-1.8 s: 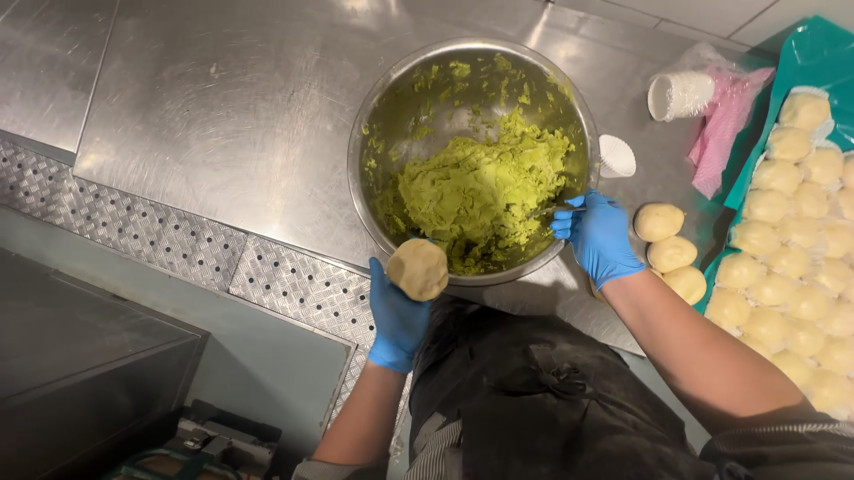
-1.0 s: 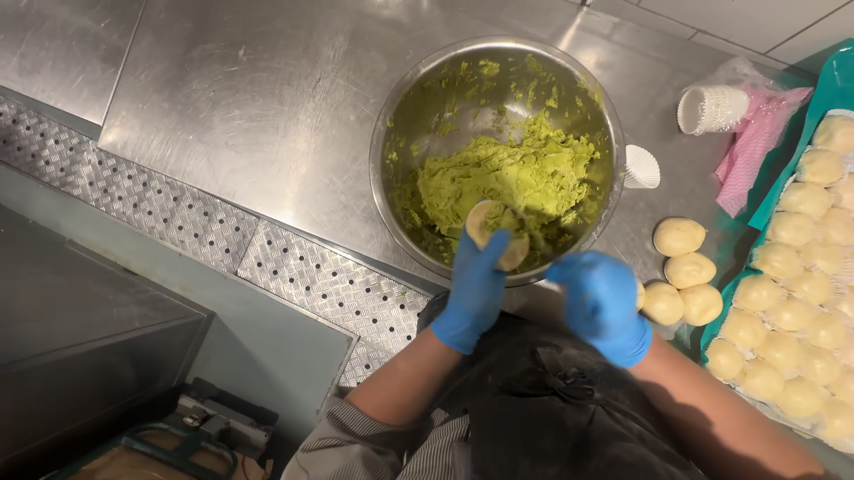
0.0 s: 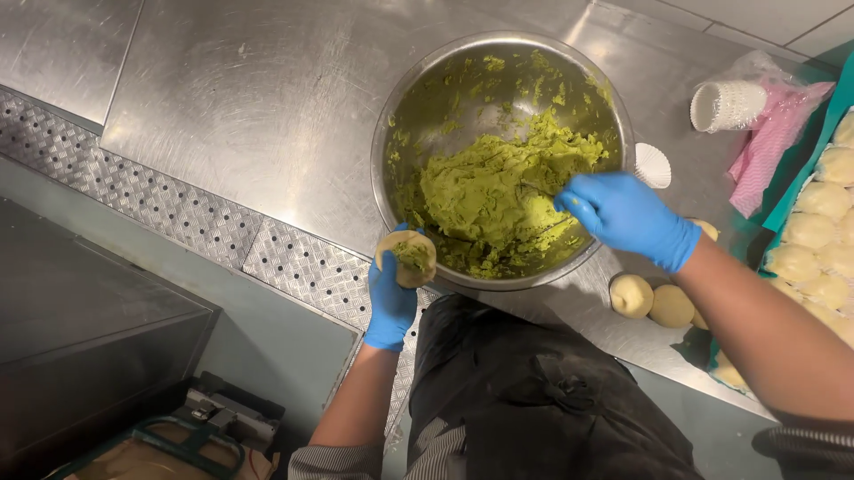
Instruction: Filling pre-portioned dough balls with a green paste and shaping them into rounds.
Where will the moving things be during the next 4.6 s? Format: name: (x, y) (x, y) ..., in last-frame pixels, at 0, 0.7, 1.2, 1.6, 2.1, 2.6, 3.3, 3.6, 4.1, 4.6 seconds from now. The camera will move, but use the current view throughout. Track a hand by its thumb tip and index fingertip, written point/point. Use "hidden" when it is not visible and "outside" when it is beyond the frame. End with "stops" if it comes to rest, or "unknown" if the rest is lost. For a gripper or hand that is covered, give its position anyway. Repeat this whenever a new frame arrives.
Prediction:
round dough piece: (406, 259) (403, 264) (411, 265) (485, 232) (502, 226) (525, 245) (518, 244) (530, 245) (511, 235) (705, 307)
metal spoon: (542, 192) (544, 194) (545, 196) (560, 225) (556, 247) (568, 242) (590, 202) (603, 214) stops
left hand: (386, 249)/(398, 227) (361, 251)/(392, 238) (373, 246)/(401, 232) (485, 225)/(488, 198) (515, 217)/(505, 201) (512, 227)/(531, 205) (515, 249)/(518, 212) (546, 253)/(545, 215) (511, 228)/(517, 202) (662, 276)/(674, 266)
right hand: (565, 194)/(580, 206) (509, 193)/(525, 210) (576, 135)/(567, 168) (626, 201)/(602, 234) (592, 266)/(581, 279) (623, 278)/(603, 273) (622, 187)/(645, 161) (563, 259)/(540, 237) (583, 182)/(574, 157) (811, 372)/(832, 340)

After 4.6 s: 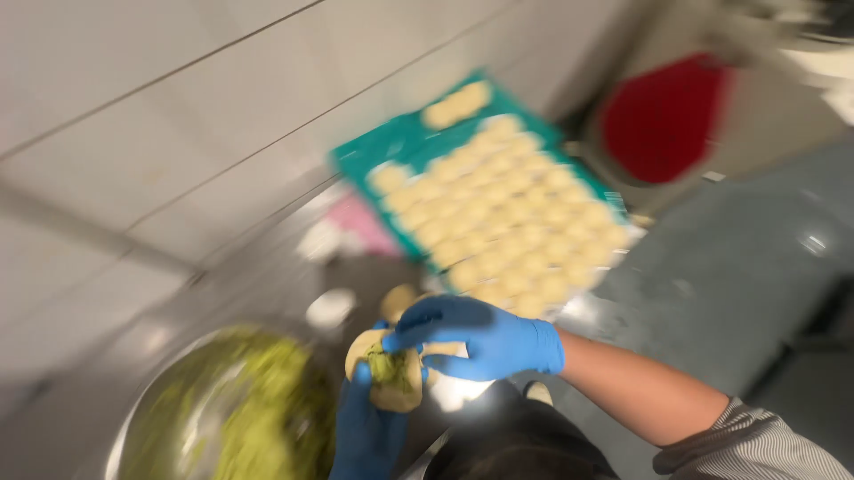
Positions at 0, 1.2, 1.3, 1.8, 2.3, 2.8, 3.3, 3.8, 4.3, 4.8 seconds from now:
round dough piece: (386, 369) outside outside outside outside outside outside (785, 184) (637, 223) (646, 172)
left hand: (369, 369)/(386, 335) outside outside outside outside outside outside (770, 183)/(752, 169) (643, 217)/(612, 194) (648, 178)/(606, 162)
right hand: (428, 357)/(402, 344) outside outside outside outside outside outside (791, 163)/(788, 157) (651, 210)/(654, 196) (658, 169)/(674, 164)

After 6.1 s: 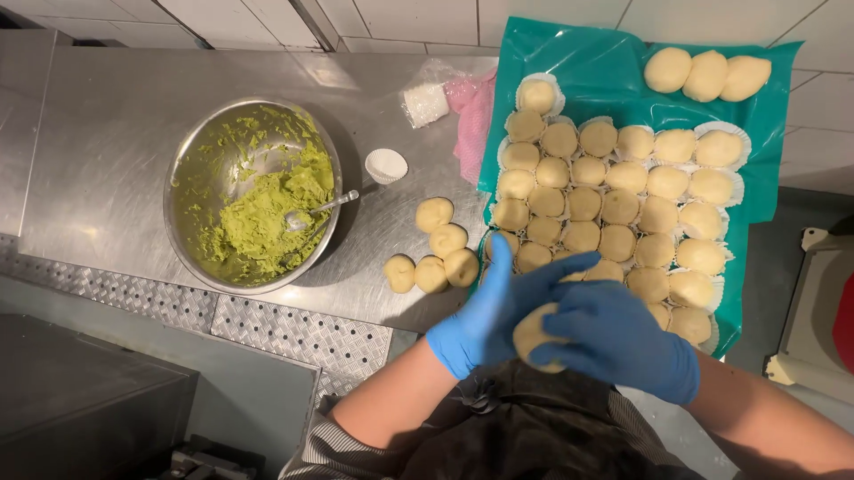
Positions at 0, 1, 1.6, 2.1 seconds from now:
round dough piece: (543, 337) (661, 314) (584, 262) (624, 232)
white paper liner: (386, 165) (391, 172) (561, 214) (542, 236)
left hand: (495, 234)/(591, 244) (402, 188)/(400, 179) (569, 260)/(564, 229) (525, 225)/(530, 206)
right hand: (530, 357)/(542, 323) (698, 263)/(656, 276) (567, 235)/(562, 233) (611, 231)/(601, 211)

